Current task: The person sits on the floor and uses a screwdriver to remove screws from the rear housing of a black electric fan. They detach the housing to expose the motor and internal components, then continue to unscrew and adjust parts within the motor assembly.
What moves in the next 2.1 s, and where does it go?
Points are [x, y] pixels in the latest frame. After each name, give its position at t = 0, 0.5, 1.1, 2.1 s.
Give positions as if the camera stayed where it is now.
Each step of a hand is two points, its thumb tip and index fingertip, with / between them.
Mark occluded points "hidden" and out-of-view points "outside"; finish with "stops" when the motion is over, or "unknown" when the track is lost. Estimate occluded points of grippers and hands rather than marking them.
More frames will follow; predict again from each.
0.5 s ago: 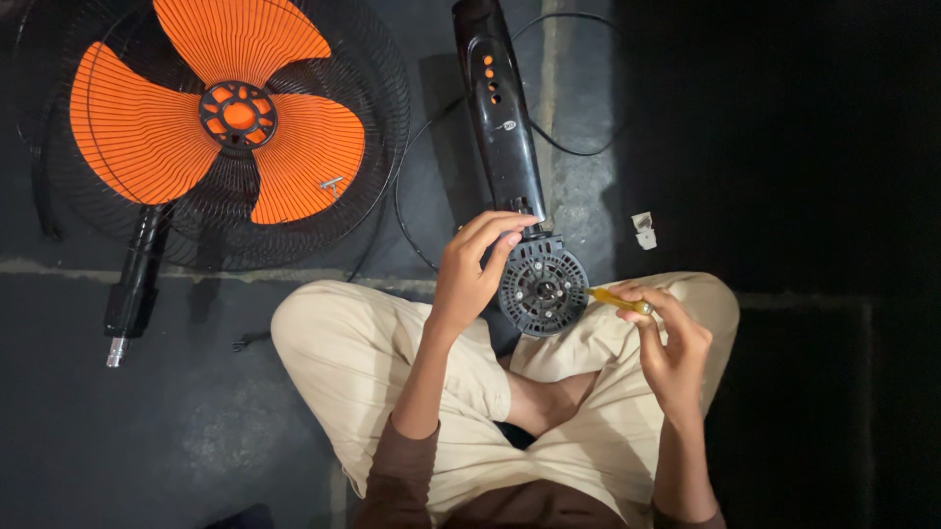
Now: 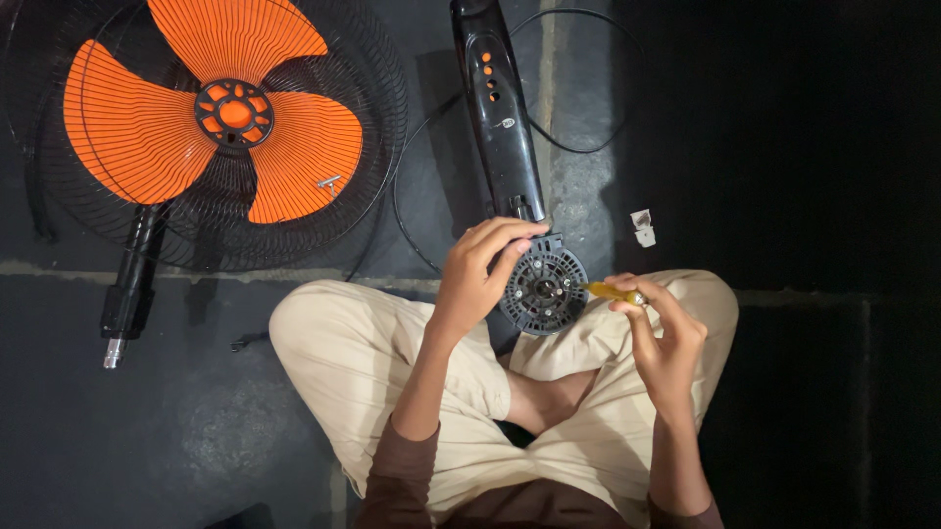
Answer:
left hand: [527, 240]/[540, 228] [556, 270]/[567, 258] [558, 273]/[569, 259] [565, 279]/[576, 263]
right hand: [622, 299]/[622, 282] [609, 295]/[616, 279] stops

